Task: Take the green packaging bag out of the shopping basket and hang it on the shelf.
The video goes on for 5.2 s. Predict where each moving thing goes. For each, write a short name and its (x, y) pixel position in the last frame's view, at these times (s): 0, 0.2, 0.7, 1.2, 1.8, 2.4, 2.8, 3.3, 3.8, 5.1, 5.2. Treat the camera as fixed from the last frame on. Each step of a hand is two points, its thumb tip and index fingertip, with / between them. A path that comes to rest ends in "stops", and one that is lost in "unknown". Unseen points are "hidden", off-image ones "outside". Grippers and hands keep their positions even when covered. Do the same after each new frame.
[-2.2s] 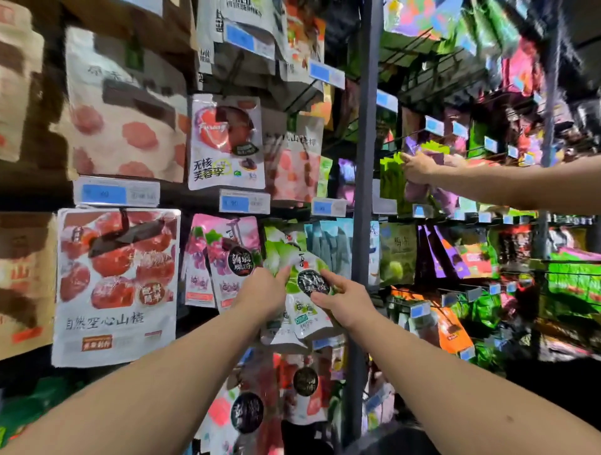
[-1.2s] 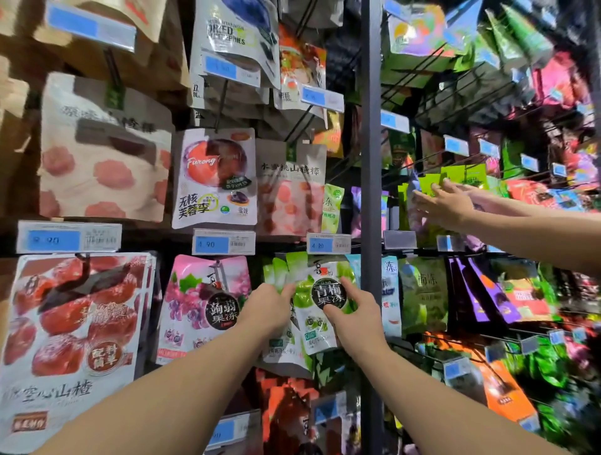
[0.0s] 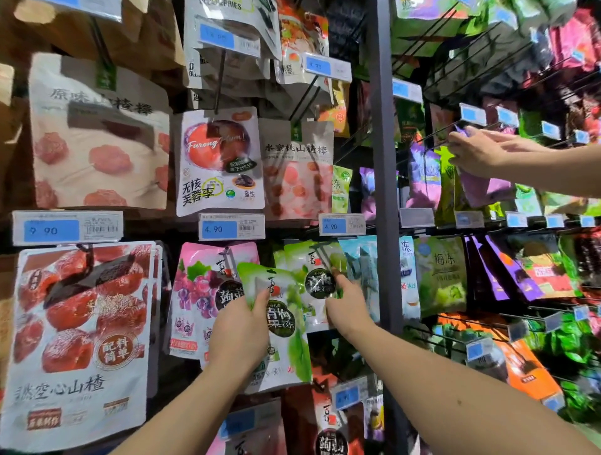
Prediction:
green plum jelly pouch: (315, 284) (308, 282) (304, 282) (315, 264) hidden hidden hidden hidden hidden hidden hidden
green plum jelly pouch: (275, 325) (275, 325) (273, 325) (292, 310) (329, 296) (331, 286) (326, 290) (307, 282) (322, 261) hidden hidden
green plum jelly pouch: hidden hidden hidden hidden (277, 320) (278, 316) (274, 315) (268, 307) (298, 304) (334, 287) (335, 286)
left hand: (265, 287)/(257, 325) (263, 288)/(253, 326) (262, 288)/(252, 323) (277, 275)/(272, 311) (274, 281)/(263, 312) (276, 276)/(266, 307) (272, 275)/(263, 307) (266, 271)/(257, 302) (294, 268)/(293, 291) (309, 257)/(290, 237) (310, 257)/(290, 237)
right hand: (333, 303)/(331, 272) (324, 314)/(317, 280) (321, 295)/(321, 274) (297, 316)/(311, 274) (342, 295)/(350, 263) (345, 288)/(354, 265) (345, 293)/(352, 272) (314, 288)/(324, 285) (312, 282)/(324, 266) (348, 272)/(358, 251) (349, 272)/(359, 250)

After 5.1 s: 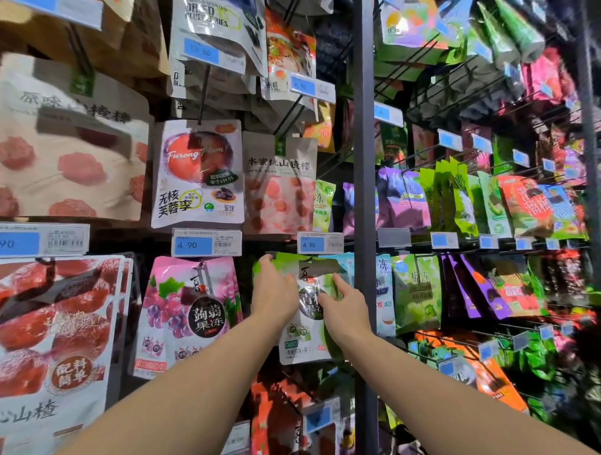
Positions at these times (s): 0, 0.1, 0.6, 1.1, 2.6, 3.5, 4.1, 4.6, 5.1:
green plum jelly pouch: (308, 309) (309, 307) (299, 306) (290, 302) (271, 332) hidden hidden hidden hidden
left hand: (286, 274)/(269, 253) (288, 274)/(269, 253) (280, 333)/(273, 278) (280, 331)/(263, 282) outside outside outside outside outside
right hand: (325, 291)/(336, 269) (326, 291)/(336, 269) (302, 342)/(322, 298) (305, 334)/(307, 295) outside outside outside outside outside

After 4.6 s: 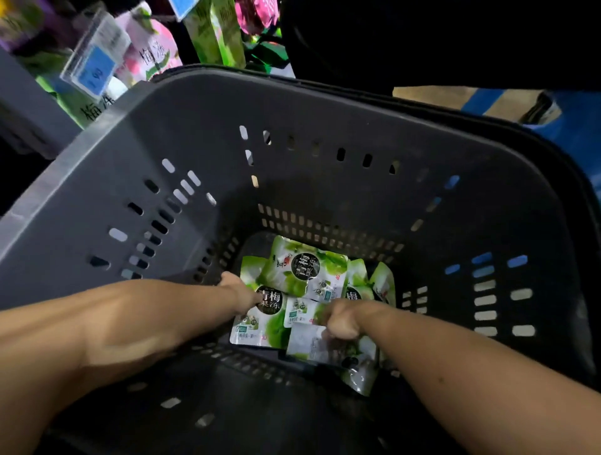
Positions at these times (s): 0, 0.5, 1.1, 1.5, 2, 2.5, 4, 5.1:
green plum jelly pouch: (262, 308) (256, 303) (202, 216) (193, 236) hidden hidden hidden hidden
green plum jelly pouch: (329, 347) (329, 320) (264, 272) (262, 239) (232, 236) (233, 245) (235, 258) hidden
green plum jelly pouch: (306, 269) (306, 269) (306, 269) (306, 269) (306, 269) (302, 271) (284, 254) (256, 265)
left hand: (263, 298)/(232, 287) (258, 289)/(252, 290) (195, 215)/(215, 207) (207, 200)/(232, 213) (245, 221)/(239, 220) (247, 237)/(228, 241) (277, 216)/(261, 248) (251, 239)/(233, 258)
right hand: (330, 329)/(330, 313) (326, 279)/(333, 273) (308, 267)/(312, 269) (287, 231)/(286, 234) (283, 250)/(281, 257) (310, 283)/(319, 260) (275, 271)/(289, 255) (301, 313)/(311, 309)

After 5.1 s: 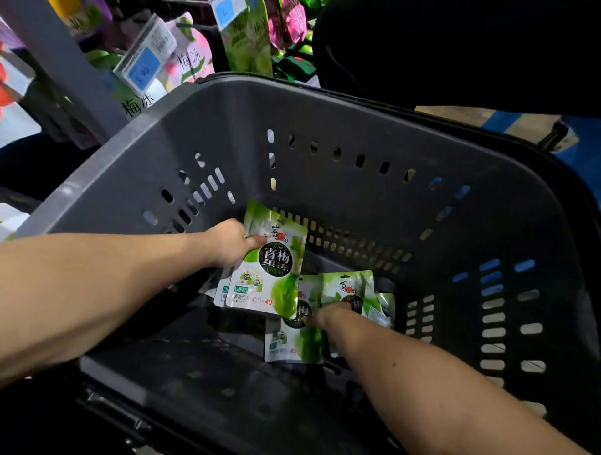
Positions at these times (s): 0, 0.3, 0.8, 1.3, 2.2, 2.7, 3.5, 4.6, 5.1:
green plum jelly pouch: (269, 264) (267, 263) (266, 264) (264, 262) (225, 250) hidden hidden hidden hidden
green plum jelly pouch: (294, 326) (289, 328) (287, 326) (283, 316) (440, 405) hidden hidden hidden hidden
left hand: (267, 238)/(248, 254) (266, 237)/(249, 253) (264, 238)/(243, 254) (258, 240)/(236, 258) (203, 178)/(183, 227) unknown
right hand: (308, 316)/(317, 314) (294, 324)/(307, 319) (281, 351)/(306, 333) (278, 327)/(287, 323) (339, 219)/(340, 233) unknown

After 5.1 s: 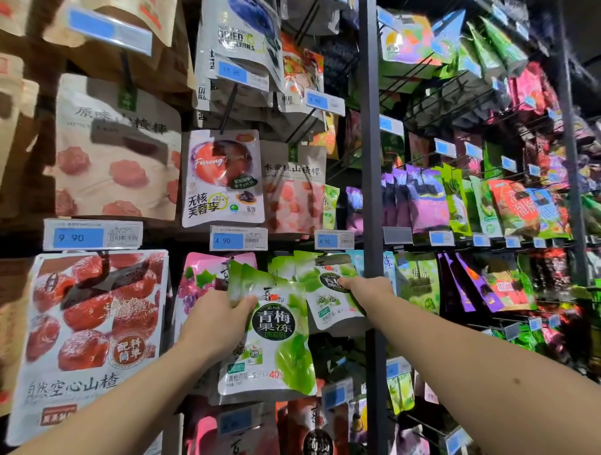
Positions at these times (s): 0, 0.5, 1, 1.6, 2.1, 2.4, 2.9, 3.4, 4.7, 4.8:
green plum jelly pouch: (269, 333) (251, 342) (258, 339) (259, 341) (274, 338) (280, 337) (320, 304) (323, 292) (308, 295) (306, 294)
green plum jelly pouch: (331, 290) (307, 294) (301, 301) (296, 293) (296, 300) (296, 300) (296, 300) (296, 300) hidden hidden
left hand: (255, 294)/(233, 328) (236, 306)/(215, 338) (244, 303)/(224, 336) (246, 307)/(228, 335) (257, 306)/(238, 335) (266, 300)/(251, 337) (238, 291)/(223, 328) (246, 292)/(230, 328) (246, 292)/(230, 323) (247, 291)/(231, 322)
right hand: (331, 279)/(353, 288) (320, 287)/(325, 294) (300, 323)/(317, 285) (306, 329)/(302, 297) (315, 316)/(313, 303) (290, 332)/(303, 309) (331, 299)/(352, 271) (333, 284)/(350, 259) (306, 319)/(315, 292) (304, 315)/(317, 286)

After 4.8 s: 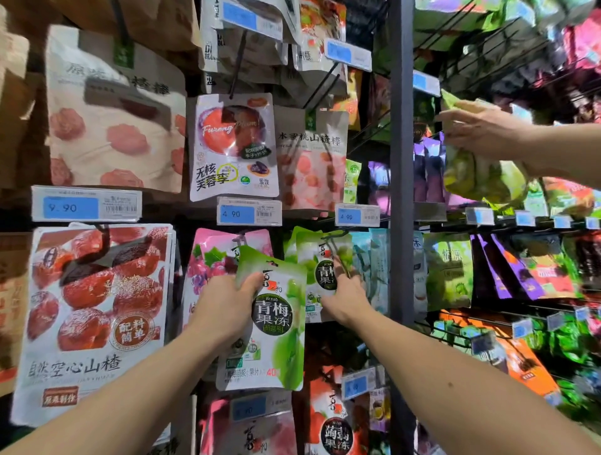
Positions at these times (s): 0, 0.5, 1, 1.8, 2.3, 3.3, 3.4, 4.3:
green plum jelly pouch: hidden hidden hidden (272, 322) (270, 327) (276, 336) (280, 334) (348, 287)
green plum jelly pouch: (266, 320) (278, 321) (300, 316) (347, 272) (342, 279) (327, 277) (328, 277) (307, 243)
green plum jelly pouch: (324, 275) (330, 274) (339, 254) hidden hidden hidden hidden hidden
left hand: (259, 270)/(241, 303) (270, 272)/(256, 307) (293, 268)/(275, 303) (274, 274)/(259, 307) (273, 278)/(254, 309) (282, 286)/(268, 318) (283, 283)/(269, 317) (328, 302)/(307, 256)
right hand: (322, 297)/(336, 267) (328, 281)/(341, 256) (305, 323)/(326, 266) (357, 270)/(374, 243) (346, 276)/(367, 248) (334, 283)/(364, 255) (339, 285)/(361, 257) (363, 287)/(373, 254)

